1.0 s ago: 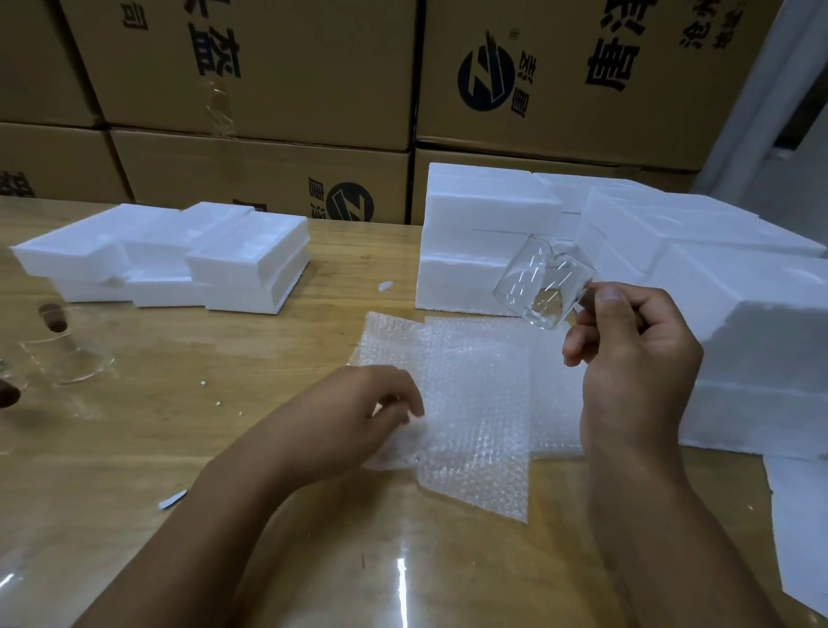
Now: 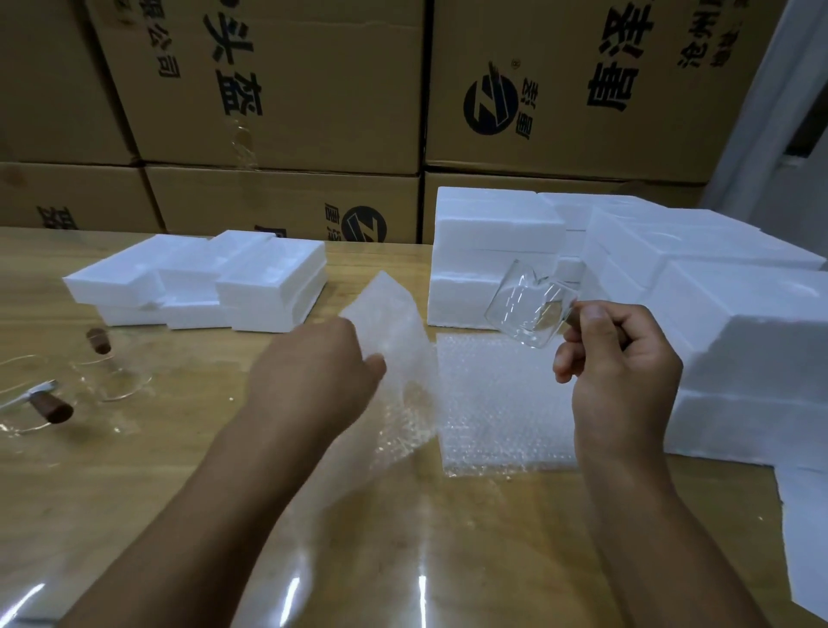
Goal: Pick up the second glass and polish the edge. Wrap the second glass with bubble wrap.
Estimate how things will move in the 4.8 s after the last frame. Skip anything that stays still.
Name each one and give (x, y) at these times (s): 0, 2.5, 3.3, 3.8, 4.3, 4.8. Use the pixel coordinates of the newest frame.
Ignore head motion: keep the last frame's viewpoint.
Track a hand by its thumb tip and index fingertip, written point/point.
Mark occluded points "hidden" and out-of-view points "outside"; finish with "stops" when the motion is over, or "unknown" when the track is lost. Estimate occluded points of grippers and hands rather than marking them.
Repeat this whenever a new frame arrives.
clear glass cup with wooden handle: (530, 304) (380, 403) hidden hidden (385, 436) (385, 436)
bubble wrap sheet: (375, 388) (387, 444) hidden hidden (411, 479) (388, 427)
left hand: (375, 348)/(347, 365) (406, 571)/(405, 556) unknown
right hand: (593, 308)/(574, 315) (427, 402)/(418, 392) unknown

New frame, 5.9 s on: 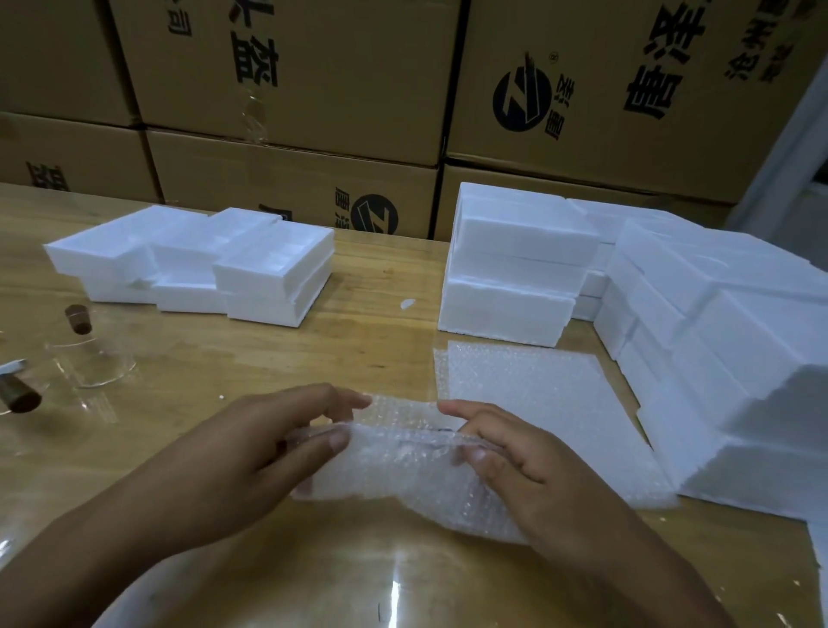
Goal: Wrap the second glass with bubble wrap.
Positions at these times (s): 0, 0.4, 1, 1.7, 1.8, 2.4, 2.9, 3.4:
clear glass cup with wooden handle: (404, 460) (395, 456) (405, 497) (357, 513) (353, 510) (373, 498) (375, 508) (390, 504)
bubble wrap sheet: (411, 466) (401, 462) (409, 501) (355, 516) (352, 513) (374, 501) (385, 510) (407, 507)
left hand: (347, 430)/(366, 424) (348, 403)/(357, 411) (347, 448)/(352, 437) (355, 437)/(381, 424) (358, 428)/(379, 423) (388, 540)/(397, 410) (370, 568)/(392, 444) (367, 540)/(390, 414)
right hand: (462, 442)/(444, 467) (451, 426)/(454, 459) (476, 449)/(451, 448) (337, 556)/(377, 457) (339, 552)/(379, 468) (347, 559)/(373, 410) (424, 540)/(444, 522) (441, 538)/(429, 476)

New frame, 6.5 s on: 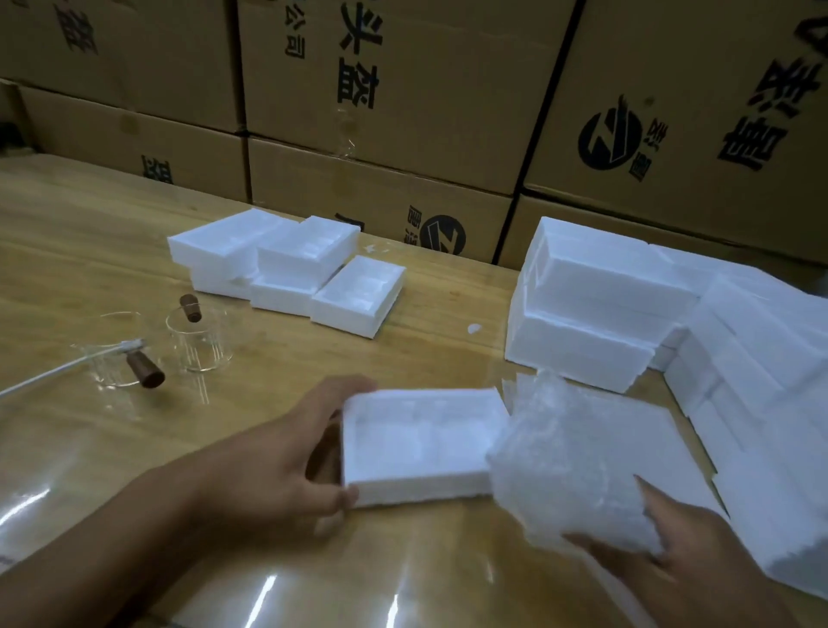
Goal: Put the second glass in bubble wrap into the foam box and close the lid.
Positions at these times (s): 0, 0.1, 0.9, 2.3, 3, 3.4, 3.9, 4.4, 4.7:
clear glass cup with wooden handle: hidden (564, 466) (428, 530) (443, 561) (448, 571) (438, 568) (414, 574) (419, 572) (424, 571)
bubble wrap sheet: hidden (575, 471) (434, 532) (443, 561) (445, 569) (432, 564) (413, 570) (413, 574) (424, 567)
white foam box base: hidden (454, 494) (448, 617) (425, 621) stops

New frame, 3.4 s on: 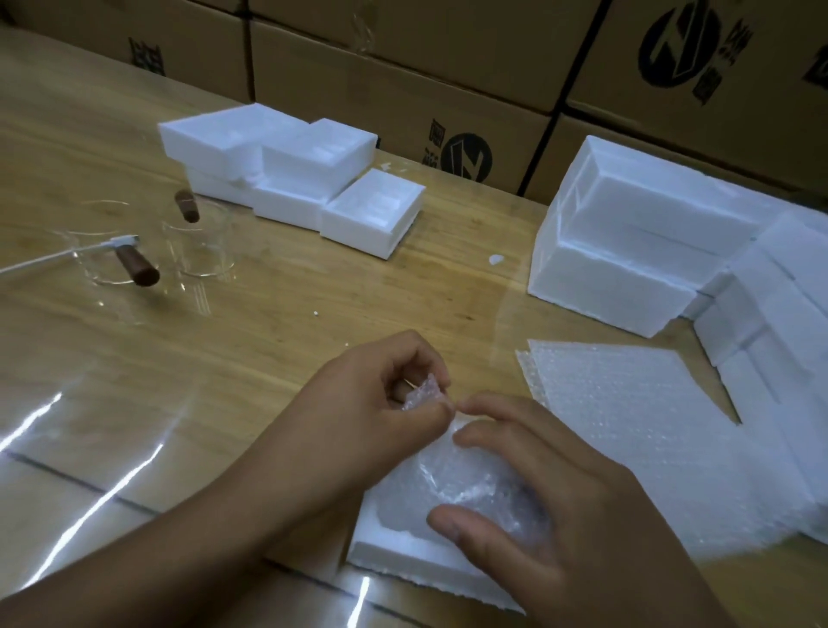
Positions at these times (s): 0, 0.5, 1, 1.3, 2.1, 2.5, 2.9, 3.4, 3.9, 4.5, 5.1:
clear glass cup with wooden handle: (459, 486) (432, 490) (438, 488) (444, 488) (443, 498) (442, 501) (457, 503) (487, 497) (530, 517) (492, 502) (500, 509)
bubble wrap sheet: (453, 482) (432, 486) (433, 489) (444, 484) (443, 493) (442, 496) (457, 503) (501, 503) (549, 520) (499, 503) (507, 511)
left hand: (451, 401)/(450, 397) (428, 394)/(433, 404) (371, 503)/(374, 478) (398, 510)/(392, 507) (358, 543)/(367, 531) (381, 550)/(372, 536) (455, 510)/(458, 379) (454, 488)/(479, 415) (513, 527)/(529, 482) (504, 526)/(513, 462) (511, 529)/(512, 469)
right hand: (433, 520)/(436, 442) (424, 524)/(411, 411) (434, 522)/(424, 416) (435, 524)/(423, 415) (429, 539)/(402, 425) (425, 541)/(398, 429) (429, 533)/(409, 416) (521, 566)/(499, 479) (562, 564)/(526, 456) (545, 492)/(529, 480) (569, 545)/(570, 548)

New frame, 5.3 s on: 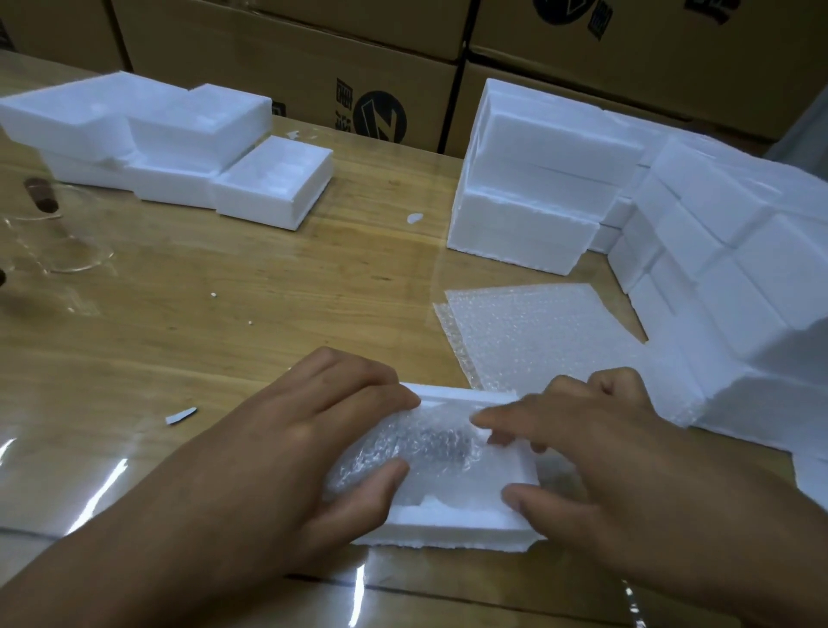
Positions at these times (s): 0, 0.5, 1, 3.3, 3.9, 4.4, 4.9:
clear glass cup with wooden handle: (408, 456) (408, 455) (403, 451) hidden hidden (390, 444) (390, 444)
bubble wrap sheet: (420, 456) (417, 455) (409, 451) hidden hidden (399, 445) (399, 445)
white foam box lid: (202, 126) (202, 126) (202, 126) (202, 126) hidden hidden (449, 320)
right hand: (492, 474)/(465, 399) (466, 438)/(469, 454) (420, 477)/(398, 402) unknown

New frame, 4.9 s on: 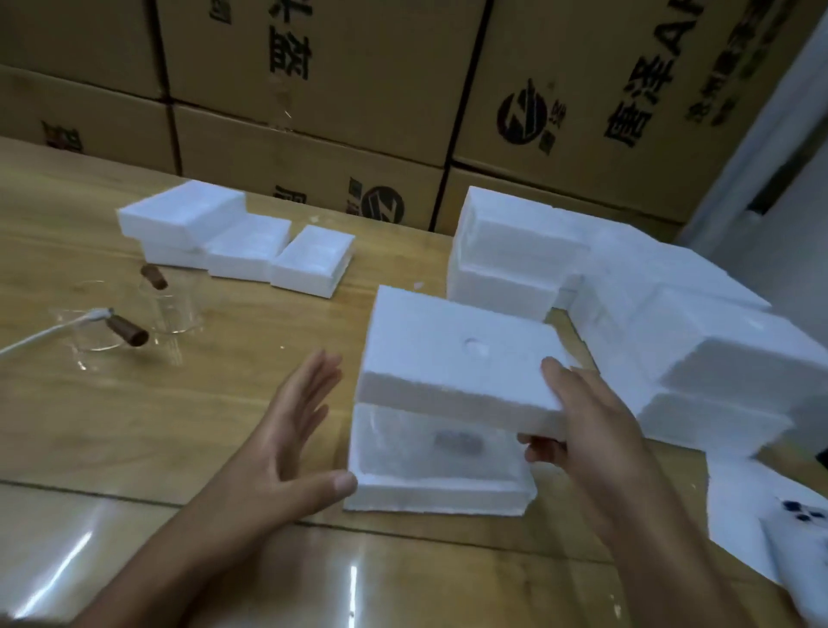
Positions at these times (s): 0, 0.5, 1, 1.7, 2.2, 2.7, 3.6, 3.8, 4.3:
white foam box base: (440, 469) (440, 469) (440, 469) (440, 497) (438, 500) (443, 497) (428, 500) stops
white foam box lid: (466, 359) (485, 373) (453, 404) (444, 428) (444, 432) (446, 428) (429, 428) (427, 432) (434, 438)
left hand: (358, 486)/(334, 353) (404, 460)/(415, 397) (402, 471)/(352, 346) (389, 487)/(363, 354) (384, 482)/(386, 367) (394, 490)/(392, 371) (391, 412)/(357, 308) (420, 356)/(415, 375) (428, 354)/(402, 398)
right hand: (541, 359)/(527, 369) (556, 378)/(544, 402) (534, 398)/(524, 417) (519, 405)/(519, 402) (518, 419)/(502, 420) (526, 401)/(510, 402) (438, 386)/(432, 358) (438, 387)/(432, 364) (454, 368)/(465, 401)

